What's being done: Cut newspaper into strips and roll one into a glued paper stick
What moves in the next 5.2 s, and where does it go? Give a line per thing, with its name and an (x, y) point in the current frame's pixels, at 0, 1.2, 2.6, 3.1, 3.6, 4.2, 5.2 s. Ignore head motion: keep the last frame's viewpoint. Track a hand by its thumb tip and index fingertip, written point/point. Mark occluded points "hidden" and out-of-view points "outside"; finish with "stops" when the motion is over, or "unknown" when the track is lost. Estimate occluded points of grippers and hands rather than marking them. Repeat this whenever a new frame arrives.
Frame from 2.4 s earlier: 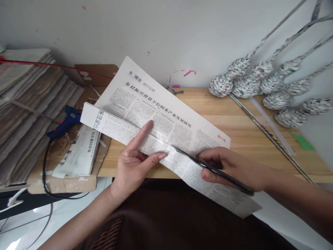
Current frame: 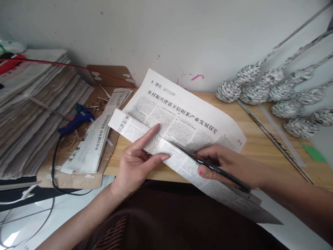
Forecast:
black-handled scissors: (206, 164) (203, 163) (197, 159) (199, 161) (197, 161) (193, 158) (191, 154)
newspaper sheet with headline: (180, 122) (177, 123) (178, 125) (187, 128) (188, 129) (189, 130) (194, 137)
folded newspaper strip: (180, 163) (183, 163) (185, 166) (193, 174) (195, 177) (198, 178) (198, 178)
left hand: (168, 157)/(156, 126) (158, 148)/(147, 122) (154, 143)/(145, 120) (155, 146)/(145, 122) (156, 146)/(146, 122) (160, 150)/(151, 124) (161, 149)/(153, 123)
right hand: (195, 176)/(200, 177) (191, 177)/(203, 174) (189, 173)/(207, 167) (186, 173)/(200, 170) (187, 173)/(205, 168) (181, 168)/(198, 166) (179, 167)/(195, 165)

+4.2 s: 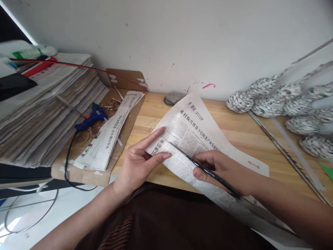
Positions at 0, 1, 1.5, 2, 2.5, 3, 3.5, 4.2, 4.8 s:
black-handled scissors: (202, 167) (200, 163) (197, 162) (189, 159) (189, 159) (189, 159) (183, 156) (212, 165) (193, 148)
newspaper sheet with headline: (202, 139) (207, 146) (207, 145) (205, 143) (205, 144) (203, 144) stops
folded newspaper strip: (207, 189) (208, 189) (207, 188) (200, 183) (200, 183) (200, 183) (198, 182) (180, 184) (177, 188)
left hand: (170, 156)/(163, 129) (171, 155)/(165, 128) (172, 155)/(163, 125) (157, 140)/(159, 145) (159, 139)/(159, 142) (158, 139)/(159, 143) (158, 140)/(159, 146) (137, 140)/(136, 144) (146, 147)/(143, 148)
right hand: (190, 177)/(207, 176) (188, 175)/(203, 174) (184, 171)/(200, 170) (181, 169)/(199, 165) (179, 168)/(194, 165) (179, 168)/(194, 166) (171, 164)/(186, 163) (209, 176)/(221, 171) (198, 153)/(199, 150)

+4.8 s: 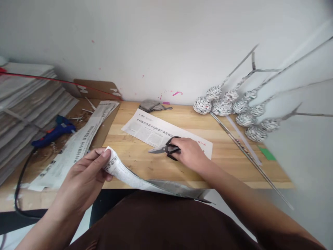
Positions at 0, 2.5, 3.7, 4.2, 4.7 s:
black-handled scissors: (166, 149) (207, 148) (169, 184) (195, 149) (181, 155)
folded newspaper strip: (148, 185) (128, 118) (140, 126) (136, 147) (110, 94)
left hand: (115, 152)/(113, 154) (126, 117)/(131, 129) (125, 105)/(134, 111) (139, 140)/(141, 150) (90, 106)/(102, 99)
right hand: (171, 153)/(172, 149) (203, 157)/(204, 163) (164, 211)/(162, 196) (187, 148)/(192, 136) (167, 164)/(171, 150)

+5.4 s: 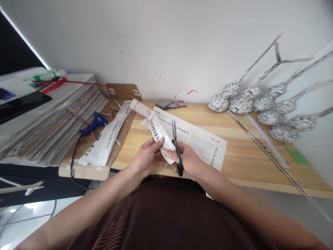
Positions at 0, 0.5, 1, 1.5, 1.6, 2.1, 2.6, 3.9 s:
black-handled scissors: (177, 149) (193, 169) (193, 163) (194, 163) (195, 164) (196, 167) (195, 166) (199, 169)
folded newspaper strip: (155, 126) (160, 123) (161, 127) (162, 130) (163, 130) (163, 130) (168, 134) (171, 141)
left hand: (165, 139)/(167, 141) (162, 124)/(167, 123) (169, 134)/(173, 136) (175, 142)/(177, 141) (175, 143)/(177, 142) (175, 143)/(177, 143) (174, 144)/(178, 145) (178, 150)/(179, 148)
right hand: (162, 153)/(168, 150) (190, 167)/(185, 184) (192, 156)/(183, 178) (196, 152)/(186, 179) (196, 151)/(186, 179) (199, 155)/(195, 183) (195, 152)/(189, 181) (197, 160)/(195, 185)

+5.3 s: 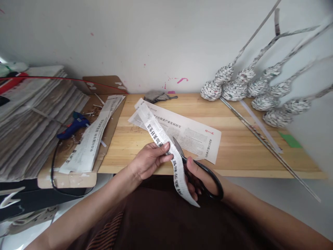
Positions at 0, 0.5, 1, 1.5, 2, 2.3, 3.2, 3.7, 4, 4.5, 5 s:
folded newspaper strip: (169, 147) (171, 151) (176, 158) (173, 159) (176, 162) (175, 164) (171, 168) (167, 173) (165, 172) (157, 173) (152, 177)
left hand: (169, 146)/(171, 145) (166, 141)/(170, 138) (171, 146)/(172, 144) (163, 138)/(167, 137) (172, 149)/(172, 144) (168, 143)/(170, 140) (165, 141)/(168, 139) (170, 146)/(171, 144) (167, 142)/(168, 141) (172, 147)/(171, 145) (170, 143)/(171, 145)
right hand: (187, 156)/(186, 189) (185, 159)/(191, 185) (187, 154)/(183, 183) (185, 159)/(191, 184) (187, 153)/(183, 182) (185, 157)/(188, 183) (184, 158)/(189, 182) (187, 154)/(183, 181) (183, 158)/(188, 181) (185, 153)/(182, 182) (184, 155)/(182, 181)

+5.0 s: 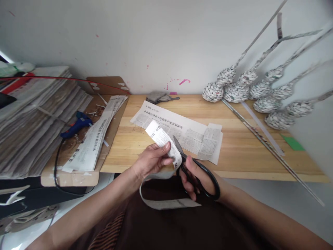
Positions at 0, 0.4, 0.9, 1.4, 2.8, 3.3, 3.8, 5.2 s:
black-handled scissors: (188, 164) (187, 165) (190, 163) (188, 165) (191, 158) (216, 140) (214, 142) (235, 136)
folded newspaper strip: (153, 176) (151, 171) (151, 172) (151, 172) (158, 176) hidden hidden (96, 133)
right hand: (186, 156)/(184, 182) (186, 157)/(189, 183) (185, 156)/(182, 180) (182, 162)/(190, 183) (191, 154)/(191, 174) (209, 136)/(208, 152) (204, 138)/(209, 154) (232, 141)/(236, 140)

